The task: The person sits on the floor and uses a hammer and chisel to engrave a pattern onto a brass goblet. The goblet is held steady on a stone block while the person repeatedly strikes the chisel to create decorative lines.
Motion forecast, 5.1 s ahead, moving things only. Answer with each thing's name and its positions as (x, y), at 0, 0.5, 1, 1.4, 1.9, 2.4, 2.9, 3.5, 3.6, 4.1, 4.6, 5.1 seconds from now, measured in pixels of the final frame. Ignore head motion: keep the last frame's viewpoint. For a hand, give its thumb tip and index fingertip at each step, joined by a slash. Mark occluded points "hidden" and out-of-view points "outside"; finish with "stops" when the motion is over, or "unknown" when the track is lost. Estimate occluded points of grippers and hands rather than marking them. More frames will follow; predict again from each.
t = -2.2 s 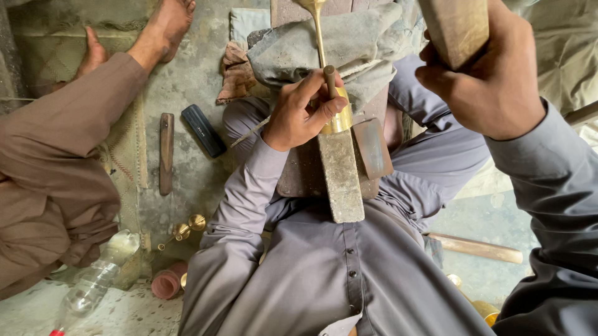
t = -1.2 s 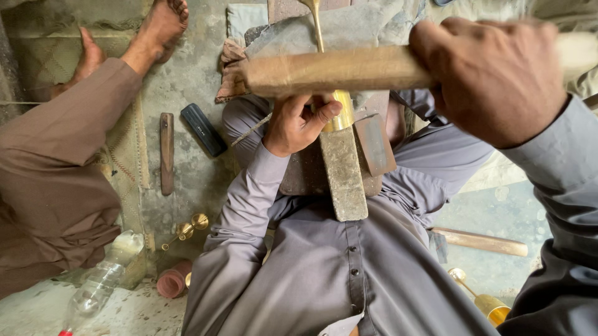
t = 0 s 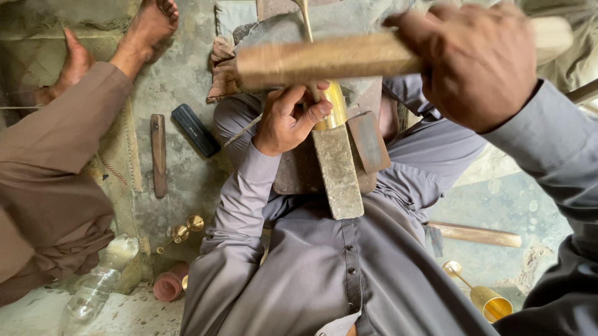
wooden mallet stick: (392, 55) (375, 53) (452, 42) (403, 37) (433, 41) (406, 67) (455, 42) (435, 41) (432, 45) (456, 42) (414, 48) (474, 46)
small metal chisel: (316, 93) (315, 90) (332, 85) (332, 82) (334, 83) (336, 90) (345, 78) (345, 78) (346, 78) (349, 81) (335, 74) (337, 77)
left hand: (330, 105)/(322, 93) (329, 108)/(325, 87) (344, 98)/(335, 87) (345, 98)/(337, 85) (345, 101)/(340, 83) (347, 102)/(343, 85) (355, 97)/(344, 72) (353, 97)/(345, 71) (355, 98)/(346, 69) (357, 99)/(345, 79) (347, 86)/(337, 76) (349, 94)/(338, 73)
right hand: (421, 47)/(406, 24) (420, 72)/(414, 29) (422, 82)/(441, 30) (457, 56)/(443, 23) (426, 74)/(428, 30) (446, 81)/(457, 64) (438, 65)/(444, 48) (437, 73)/(441, 42) (436, 72)/(441, 47) (432, 76)/(442, 33) (453, 76)/(457, 48) (447, 70)/(489, 17)

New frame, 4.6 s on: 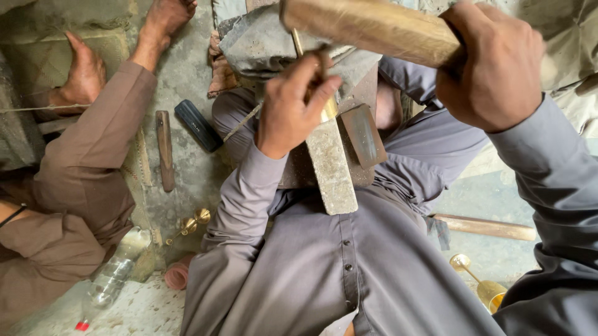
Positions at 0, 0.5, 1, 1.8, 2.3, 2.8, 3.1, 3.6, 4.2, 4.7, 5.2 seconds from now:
wooden mallet stick: (402, 33) (460, 28) (406, 42) (414, 47) (406, 46) (461, 39) (434, 28) (393, 64) (409, 50) (415, 55) (522, 33)
small metal chisel: (323, 65) (324, 69) (323, 75) (320, 75) (307, 72) (295, 87) (297, 88) hidden hidden hidden (338, 77)
left hand: (336, 77)/(326, 66) (337, 85)/(325, 64) (339, 85)/(328, 69) (335, 84)/(326, 68) (324, 77)/(316, 77) (313, 92)/(294, 65) (315, 90)/(298, 72) (312, 98)/(291, 91) (319, 98)/(308, 93) (323, 96)/(312, 86) (346, 94)/(337, 61)
right hand: (445, 61)/(447, 31) (433, 56)/outside (469, 63)/(462, 29) (437, 48)/(451, 31) (468, 51)/(462, 36) (473, 75)/(489, 24) (480, 58)/(463, 3) (483, 61)/(457, 22) (489, 60)/(466, 31) (506, 70)/(479, 37) (492, 68)/(524, 10)

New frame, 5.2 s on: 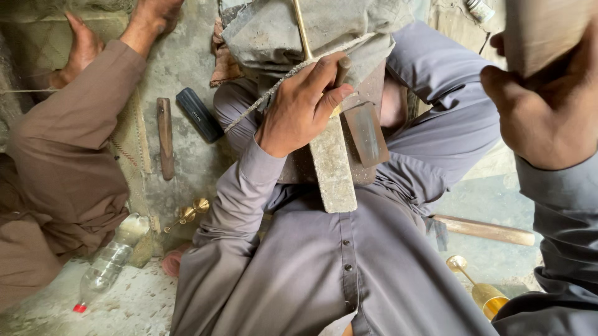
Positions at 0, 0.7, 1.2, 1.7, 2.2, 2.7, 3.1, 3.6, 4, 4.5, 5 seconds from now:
wooden mallet stick: (540, 35) (474, 35) (445, 41) (398, 60) (274, 90) (293, 76) (263, 80) (266, 78) (417, 76) (463, 97) (459, 80)
small metal chisel: (341, 73) (330, 82) (325, 77) (325, 98) hidden hidden hidden hidden (287, 167) (267, 119) (253, 125)
left hand: (348, 90)/(341, 55) (343, 95)/(332, 70) (340, 90)/(332, 70) (338, 113)/(328, 92) (311, 167)/(306, 158) (326, 173)/(321, 160) (321, 172)/(318, 160) (322, 166)/(314, 154) (295, 170)/(284, 159) (279, 127)/(270, 112) (275, 126)/(257, 110)
right hand: (505, 71)/(546, 10) (507, 88)/(534, 28) (513, 62)/(510, 22) (432, 104)/(443, 70) (288, 139)/(312, 112) (307, 124)/(331, 90) (295, 127)/(313, 90) (293, 127)/(314, 89) (385, 128)/(412, 106) (437, 132)/(466, 120) (438, 122)/(467, 110)

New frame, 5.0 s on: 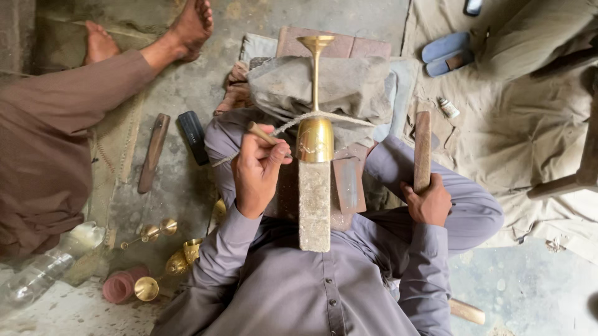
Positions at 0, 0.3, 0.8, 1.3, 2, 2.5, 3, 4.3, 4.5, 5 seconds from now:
wooden mallet stick: (422, 154) (426, 158) (463, 139) (473, 120) (463, 196) (485, 160) (464, 193) (422, 197) (408, 175) (472, 119)
small metal chisel: (267, 138) (278, 122) (337, 111) (358, 117) (372, 153) (374, 135) (371, 153) (367, 157) (366, 153) (317, 124)
left hand: (285, 143)/(273, 129) (297, 132)/(282, 112) (345, 133)/(340, 107) (353, 141)/(350, 113) (361, 145)/(384, 146) (355, 153)/(376, 126) (355, 145)/(384, 148) (355, 151)/(371, 153) (350, 146)/(377, 152) (331, 139)/(322, 125)
right hand: (403, 182)/(426, 178) (406, 186)/(429, 181) (429, 176)/(451, 161) (440, 164)/(463, 143) (414, 198)/(441, 188) (434, 185)/(456, 169) (414, 202)/(432, 197) (415, 208)/(444, 198) (407, 203)/(426, 187) (463, 167)/(477, 144)

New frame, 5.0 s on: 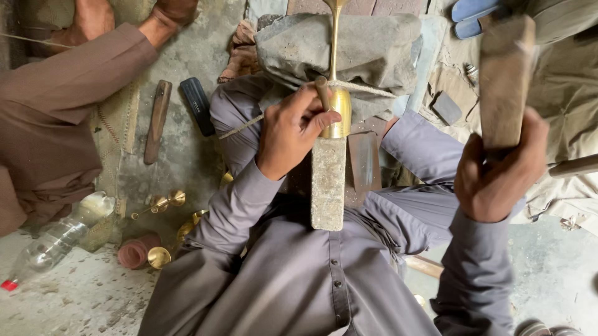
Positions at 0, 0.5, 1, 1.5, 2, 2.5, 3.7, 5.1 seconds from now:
wooden mallet stick: (505, 89) (423, 59) (428, 51) (399, 78) (439, 64) (352, 68) (416, 99) hidden
small metal chisel: (324, 95) (324, 96) (320, 93) (313, 99) (289, 87) (308, 99) (296, 97) (279, 69)
long-stemmed brass goblet: (338, 108) (338, 108) (338, 108) (338, 108) (338, 108) (323, 107) (321, 101) (321, 101)
left hand: (340, 113)/(330, 96) (340, 111)/(325, 99) (337, 111)/(323, 95) (329, 109)/(312, 105) (311, 104)/(297, 91) (320, 114)/(311, 100) (308, 109)/(300, 91) (289, 68)/(281, 62)
right hand: (487, 144)/(508, 119) (467, 75)/(476, 65) (497, 97)/(492, 64) (470, 95)/(463, 84) (420, 121)/(454, 95) (326, 127)/(369, 107) (376, 135)/(396, 120) unknown

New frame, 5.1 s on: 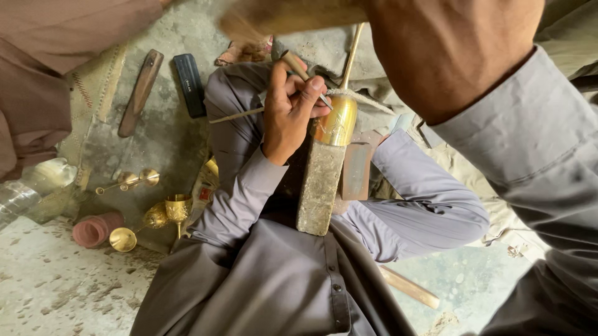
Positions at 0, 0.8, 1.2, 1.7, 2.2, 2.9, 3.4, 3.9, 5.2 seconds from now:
wooden mallet stick: hidden (342, 33) (367, 41) (367, 42) (384, 37) (389, 42) (417, 63) (408, 62) (453, 70)
small metal chisel: (305, 77) (306, 82) (309, 82) (315, 83) (317, 82) (313, 88) (318, 87) (325, 89) (356, 88)
left hand: (317, 80)/(306, 71) (321, 85)/(309, 78) (324, 86)/(313, 78) (328, 89)/(319, 86) (333, 92)/(324, 82) (331, 93)/(316, 92) (334, 95)/(320, 94) (340, 95)/(325, 93) (365, 106)/(353, 88)

